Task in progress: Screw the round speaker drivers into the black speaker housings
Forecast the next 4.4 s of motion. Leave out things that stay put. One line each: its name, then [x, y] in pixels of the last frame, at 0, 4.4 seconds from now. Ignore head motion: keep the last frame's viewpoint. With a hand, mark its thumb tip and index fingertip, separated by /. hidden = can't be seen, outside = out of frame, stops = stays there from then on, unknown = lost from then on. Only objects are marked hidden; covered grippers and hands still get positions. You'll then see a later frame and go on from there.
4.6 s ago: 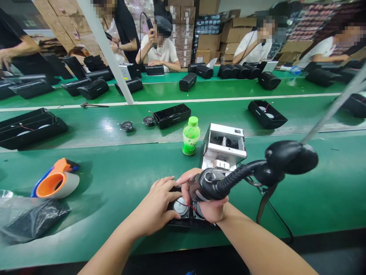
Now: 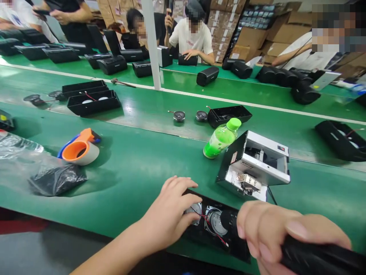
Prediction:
left hand: [197, 218]/[202, 204] [193, 224]/[197, 204]

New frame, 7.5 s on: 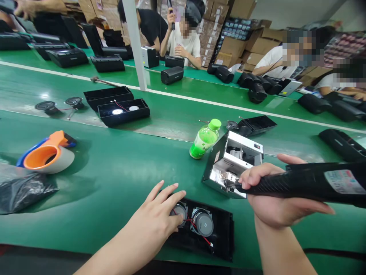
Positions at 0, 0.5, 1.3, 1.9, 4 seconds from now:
black electric screwdriver: [303, 182] [263, 186] [190, 193] [179, 196] [219, 251]
black speaker housing with two drivers: [199, 228] [196, 225] [187, 221] [183, 222] [184, 220]
left hand: [179, 224]/[179, 222] [178, 232]/[178, 224] [175, 238]/[174, 232] [175, 238]/[174, 233] [173, 242]/[160, 191]

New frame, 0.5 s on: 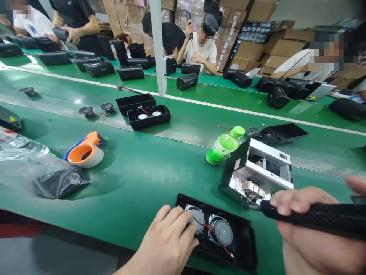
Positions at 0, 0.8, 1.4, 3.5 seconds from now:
black electric screwdriver: [300, 198] [223, 198] [210, 199] [249, 261]
black speaker housing with two drivers: [216, 231] [206, 227] [201, 226] [203, 225]
left hand: [198, 236]/[197, 229] [194, 242]/[193, 237] [194, 242]/[192, 237] [191, 247]/[180, 193]

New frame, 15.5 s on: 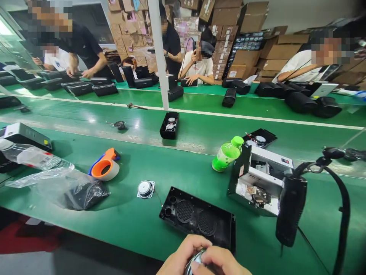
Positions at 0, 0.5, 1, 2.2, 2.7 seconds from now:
round speaker driver: hidden hidden [223, 235] [207, 222] [199, 221]
round speaker driver: [145, 189] [145, 189] [145, 189] [143, 197] [136, 200]

